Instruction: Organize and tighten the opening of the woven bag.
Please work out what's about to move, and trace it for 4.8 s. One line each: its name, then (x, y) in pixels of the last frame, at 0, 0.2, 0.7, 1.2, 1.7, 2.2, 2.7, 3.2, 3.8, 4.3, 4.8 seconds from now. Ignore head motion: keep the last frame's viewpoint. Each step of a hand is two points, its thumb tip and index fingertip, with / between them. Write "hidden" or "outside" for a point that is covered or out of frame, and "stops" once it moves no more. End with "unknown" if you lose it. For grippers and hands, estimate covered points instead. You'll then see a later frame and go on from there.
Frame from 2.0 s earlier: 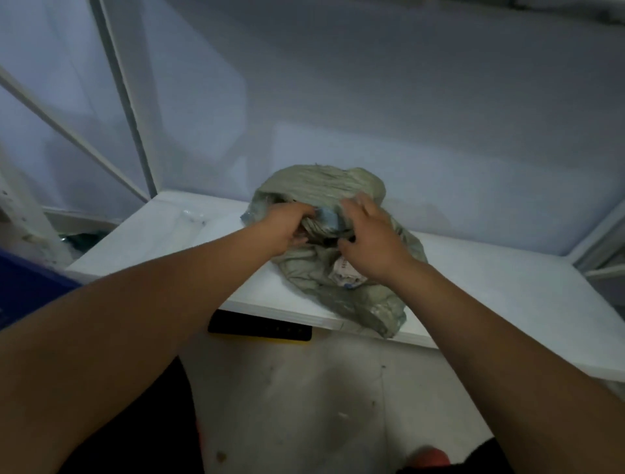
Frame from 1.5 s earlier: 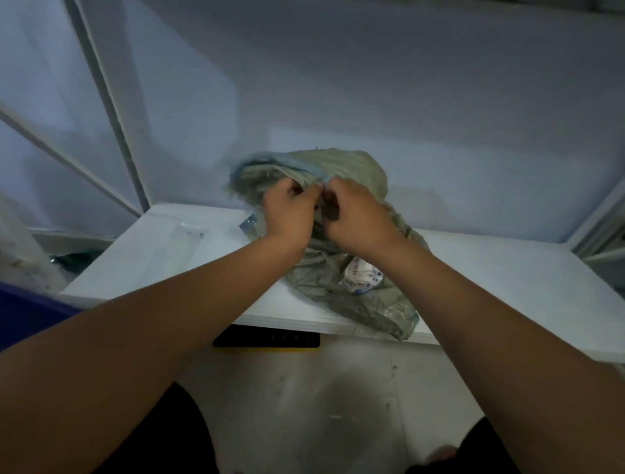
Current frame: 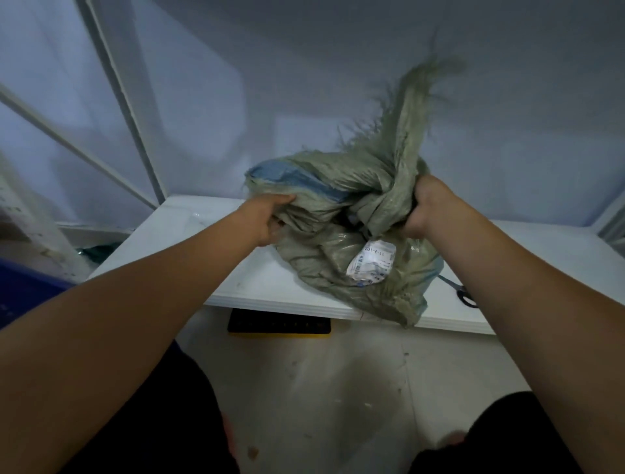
green woven bag: (353, 220) (349, 221) (359, 217) (350, 217) (352, 214) (354, 211) (354, 212) (336, 228) (347, 216) (352, 227) (344, 228)
left hand: (299, 199)/(296, 207) (292, 185)/(290, 185) (311, 182)/(318, 178) (259, 180)/(259, 182) (239, 175)/(234, 178) (269, 173)/(257, 178) (302, 143)/(300, 129) (315, 132)/(319, 150) (314, 156)/(338, 159) (367, 151)/(333, 148) (335, 155)/(332, 161)
right hand: (402, 171)/(378, 183) (434, 120)/(419, 159) (431, 164)/(426, 169) (454, 184)/(435, 186) (457, 199)/(455, 197) (417, 179)/(424, 182) (406, 143)/(405, 119) (312, 181)/(301, 168) (358, 189)/(346, 157) (343, 203)/(332, 188) (322, 226)/(346, 163)

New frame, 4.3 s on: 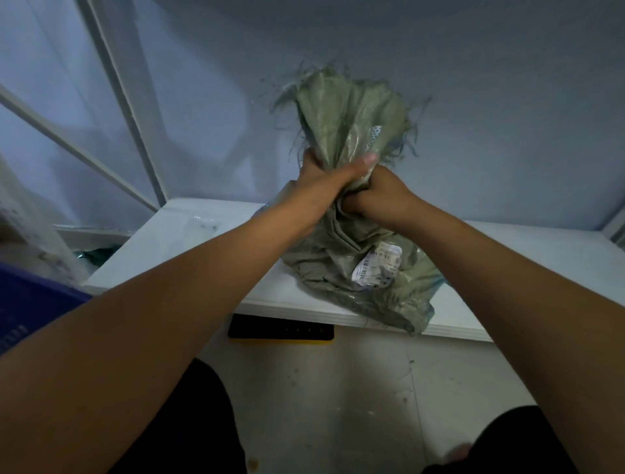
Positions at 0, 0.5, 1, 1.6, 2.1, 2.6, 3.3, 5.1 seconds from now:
green woven bag: (356, 230) (348, 231) (347, 241) (319, 323) (314, 377) (353, 416) (346, 455) (349, 381)
left hand: (374, 150)/(337, 148) (339, 154)/(336, 161) (336, 128)/(347, 137) (290, 143)/(316, 148) (289, 151)/(326, 160) (301, 147)/(340, 160) (303, 133)/(344, 149) (240, 276)/(235, 279)
right hand: (347, 205)/(336, 189) (326, 229)/(351, 164) (316, 231)/(307, 201) (285, 292)/(277, 287) (306, 334)/(289, 350) (305, 327)/(295, 353) (284, 379)/(268, 387) (328, 260)/(347, 252)

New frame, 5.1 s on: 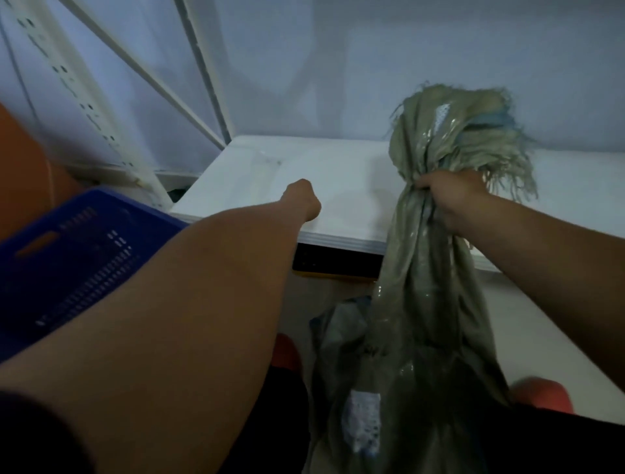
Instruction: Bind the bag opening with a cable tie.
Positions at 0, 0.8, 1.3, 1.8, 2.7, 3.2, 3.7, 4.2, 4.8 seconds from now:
green woven bag: (425, 308) (423, 311) (419, 298) (424, 296) (434, 300) (464, 311) (472, 300) stops
white cable tie: hidden hidden hidden hidden (370, 218) hidden hidden hidden (409, 198)
left hand: (310, 204)/(305, 207) (313, 220)/(315, 222) (321, 202)/(319, 208) (316, 219)/(306, 219) (345, 215)/(338, 222) (384, 160)/(382, 184) (431, 169)/(424, 182) (408, 213)/(379, 214) (383, 184)/(389, 184)
right hand: (410, 180)/(429, 177) (403, 197)/(424, 197) (407, 192)/(416, 196) (411, 194)/(413, 198) (444, 164)/(457, 156) (495, 171)/(492, 166) (496, 159)/(496, 146) (493, 160)/(498, 141) (499, 166)/(497, 149)

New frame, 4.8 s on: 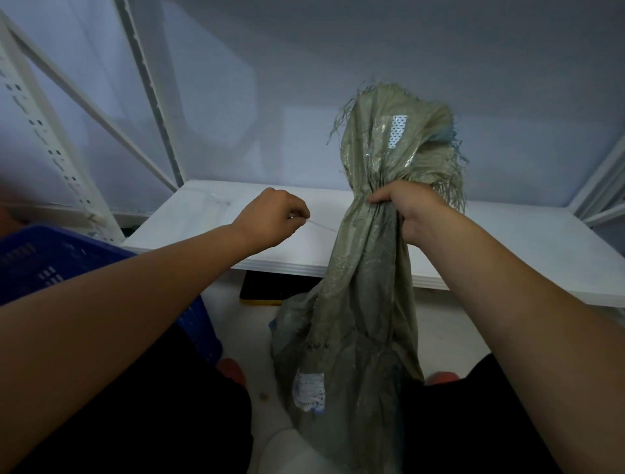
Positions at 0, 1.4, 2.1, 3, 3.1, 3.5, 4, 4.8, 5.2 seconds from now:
green woven bag: (361, 293) (341, 287) (343, 295) (344, 291) (344, 290) (343, 293) (339, 294) (337, 303) (333, 305)
white cable tie: (318, 225) (314, 209) (323, 216) (328, 201) (331, 202) (353, 213) (345, 213) (335, 213) (329, 209)
left hand: (300, 215)/(305, 216) (304, 211)/(308, 214) (317, 222)/(310, 229) (326, 207)/(329, 208) (331, 206)/(332, 206) (352, 226)/(356, 225) (346, 221)/(344, 225) (334, 221)/(334, 222) (323, 214)/(326, 216)
right hand: (365, 204)/(371, 194) (330, 210)/(340, 194) (334, 210)/(346, 195) (336, 211)/(346, 203) (336, 211)/(343, 203) (341, 211)/(339, 211) (329, 183)/(317, 201) (346, 214)/(339, 208) (338, 217)/(336, 212)

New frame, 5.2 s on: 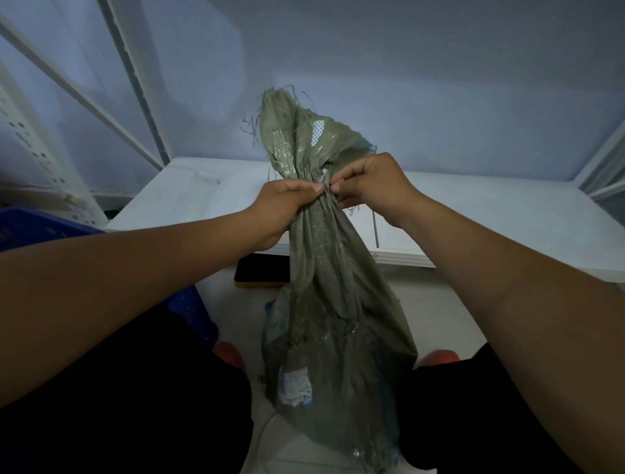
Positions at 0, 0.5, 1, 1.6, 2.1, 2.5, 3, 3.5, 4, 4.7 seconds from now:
green woven bag: (332, 288) (332, 289) (332, 290) (334, 292) (332, 292) (330, 292) (329, 291) (335, 297) (335, 302) (331, 286)
white cable tie: (326, 185) (327, 179) (326, 182) (324, 192) (323, 190) (318, 191) (318, 192) (330, 202) (319, 213) (331, 203)
left hand: (320, 190)/(323, 193) (321, 191)/(327, 190) (321, 193)/(325, 192) (321, 193)/(315, 202) (319, 191)/(316, 198) (314, 190)/(306, 197) (312, 194)/(298, 199) (335, 197)/(303, 177) (334, 197)/(335, 215) (329, 189)/(322, 177)
right hand: (336, 193)/(334, 188) (329, 185)/(329, 182) (329, 188)/(331, 187) (327, 199)/(326, 196) (332, 196)/(329, 192) (325, 199)/(325, 194) (317, 191)/(323, 193) (340, 194)/(340, 201) (337, 205)/(331, 207) (345, 215)/(342, 226)

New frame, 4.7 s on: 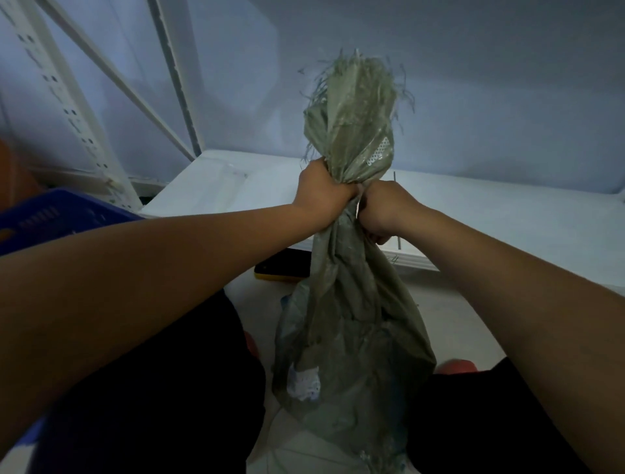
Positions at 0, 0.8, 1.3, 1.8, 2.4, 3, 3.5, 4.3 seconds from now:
green woven bag: (352, 283) (354, 294) (353, 299) (356, 301) (359, 303) (351, 304) (347, 309) (343, 310)
white cable tie: (357, 200) (347, 202) (336, 210) (342, 213) (346, 223) (334, 216) (320, 233) (316, 237)
left hand: (356, 187)/(349, 174) (360, 184)/(346, 183) (348, 200)/(327, 205) (344, 193)/(328, 207) (337, 170)/(337, 194) (315, 168)/(323, 186) (306, 197)/(315, 203) (307, 185)/(305, 191)
right hand: (370, 214)/(366, 224) (355, 194)/(341, 200) (355, 202)/(355, 211) (357, 203)/(357, 212) (367, 211)/(365, 218) (357, 213)/(354, 219) (335, 225)/(329, 229) (331, 238)/(326, 240)

